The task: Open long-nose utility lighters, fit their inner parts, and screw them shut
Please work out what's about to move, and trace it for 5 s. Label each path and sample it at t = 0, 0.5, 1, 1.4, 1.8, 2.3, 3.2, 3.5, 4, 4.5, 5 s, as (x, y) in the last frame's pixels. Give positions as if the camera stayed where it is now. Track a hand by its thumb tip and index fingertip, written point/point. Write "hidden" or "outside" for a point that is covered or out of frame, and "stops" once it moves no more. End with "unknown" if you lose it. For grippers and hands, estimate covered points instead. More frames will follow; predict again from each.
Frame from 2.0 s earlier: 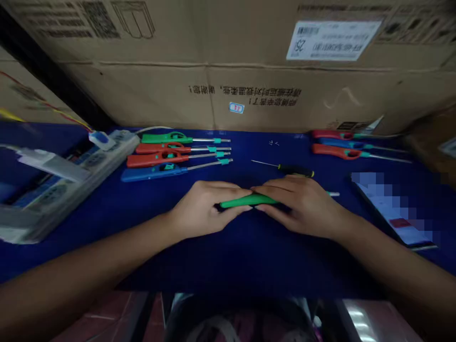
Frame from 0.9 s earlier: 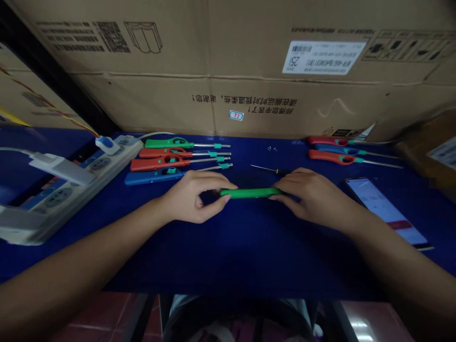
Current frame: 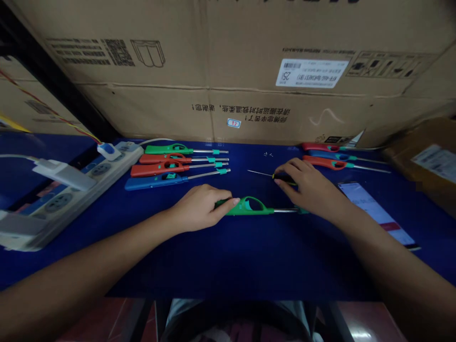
green long-nose lighter: (258, 207) (266, 207) (270, 206) (270, 208) (282, 230) (283, 231) (284, 212) stops
black and yellow screwdriver: (280, 177) (289, 164) (299, 172) (297, 171) (295, 170) (305, 157) (283, 174) (282, 175) (284, 175) (285, 177) (287, 178)
tiny metal screw: hidden hidden hidden hidden (266, 154) (267, 154) (244, 188) (239, 191) (241, 193) (244, 196) (246, 200)
left hand: (237, 199)/(219, 212) (232, 192)/(231, 201) (235, 206)/(237, 203) (239, 223)/(242, 214) (242, 226)/(251, 219) (240, 230)/(248, 219) (245, 205)/(248, 190) (240, 195)/(242, 195) (242, 198)/(245, 196) (244, 202)/(249, 202) (244, 205)/(251, 206)
right hand: (277, 180)/(275, 175) (292, 171)/(290, 165) (301, 177)/(303, 168) (299, 176)/(300, 169) (297, 174)/(299, 170) (302, 156)/(307, 154) (290, 157)/(289, 168) (290, 156)/(291, 169) (292, 156)/(292, 171) stops

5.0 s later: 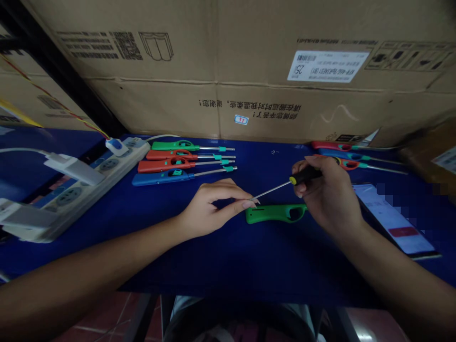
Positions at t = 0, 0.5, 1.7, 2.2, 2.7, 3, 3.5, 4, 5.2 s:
black and yellow screwdriver: (299, 178) (307, 178) (283, 188) (280, 186) (284, 186) (287, 188) (281, 186) (278, 194) (278, 188)
left hand: (253, 204)/(260, 205) (253, 207)/(258, 207) (258, 226)/(262, 209) stops
right hand: (305, 156)/(307, 168) (314, 154)/(317, 161) (272, 196)/(275, 171) (284, 193)/(285, 154) (285, 188)/(288, 147) (279, 197)/(282, 159) (294, 185)/(282, 149) (292, 197)/(280, 159) (285, 195)/(272, 162)

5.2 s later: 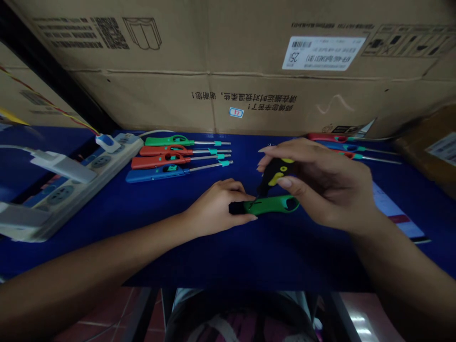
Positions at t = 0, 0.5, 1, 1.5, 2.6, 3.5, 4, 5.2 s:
right hand: (278, 185)/(265, 152) (271, 183)/(265, 153) (272, 183)/(257, 153) (279, 186)/(258, 152) (275, 187)/(263, 148) (267, 181)/(273, 150) (272, 183)/(263, 161) (274, 188)/(263, 157)

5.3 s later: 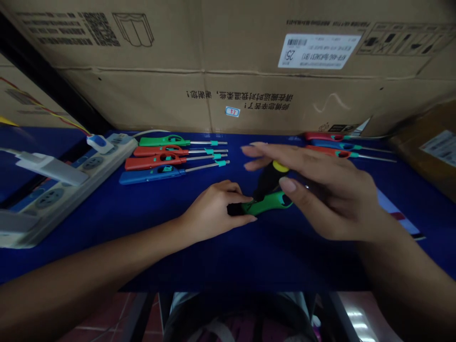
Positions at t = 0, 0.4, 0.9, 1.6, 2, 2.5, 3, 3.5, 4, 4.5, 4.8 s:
green long-nose lighter: (281, 199) (280, 202) (280, 203) (279, 200) (269, 207) (255, 178) (250, 172) (255, 183) (257, 185) (246, 193) (244, 195)
black and yellow screwdriver: (266, 181) (263, 186) (260, 183) (307, 156) (282, 152) (267, 163) stops
left hand: (255, 218)/(255, 204) (255, 218)/(255, 205) (254, 217)/(254, 205) (243, 216)/(244, 205) (245, 218)/(250, 199) (229, 188)/(236, 176) (228, 182)/(232, 175) (233, 192)/(237, 189) (235, 196)/(236, 191) (239, 199)/(240, 195) (240, 202)/(235, 196)
right hand: (277, 190)/(254, 154) (270, 188)/(248, 161) (266, 189)/(250, 168) (337, 140)/(370, 110) (293, 150)/(290, 136) (288, 164)/(281, 161) (295, 174)/(285, 170) (279, 187)/(268, 177) (279, 183)/(274, 189) (259, 196)/(253, 186) (261, 197)/(261, 193)

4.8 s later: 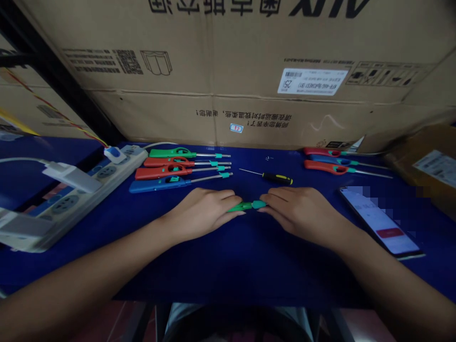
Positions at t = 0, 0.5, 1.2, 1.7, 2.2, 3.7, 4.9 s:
green long-nose lighter: (247, 206) (243, 214) (240, 219) (245, 209) (249, 198) (258, 197) (262, 198)
left hand: (243, 213)/(238, 207) (242, 217)/(237, 220) (240, 224)/(238, 226) (245, 214)/(245, 205) (241, 214)/(232, 197) (245, 204)/(246, 198) (245, 206)/(255, 195)
right hand: (263, 208)/(263, 205) (261, 211)/(259, 215) (258, 217)/(258, 224) (260, 208)/(262, 209) (268, 194)/(262, 191) (271, 197)/(265, 193) (268, 202)/(265, 198)

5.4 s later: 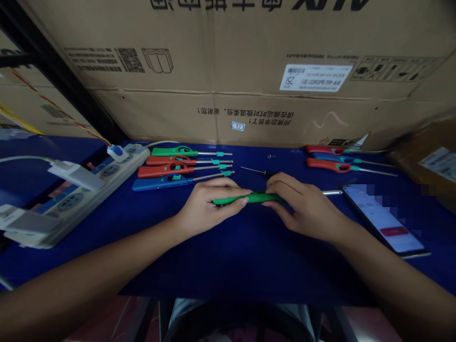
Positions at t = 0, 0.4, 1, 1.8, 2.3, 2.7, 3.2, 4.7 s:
green long-nose lighter: (264, 198) (264, 198) (263, 197) (263, 176) (264, 180) (272, 182) (272, 188) hidden
left hand: (247, 201)/(256, 192) (247, 202)/(257, 193) (242, 191)/(253, 192) (252, 208)/(259, 182) (255, 214)/(258, 184) (247, 197)/(249, 184) (250, 205)/(252, 188) (154, 189)/(165, 178)
right hand: (268, 201)/(266, 197) (268, 201)/(265, 197) (269, 200)/(266, 196) (250, 205)/(254, 216) (249, 207)/(249, 210) (261, 181)/(257, 198) (285, 161)/(266, 175) unknown

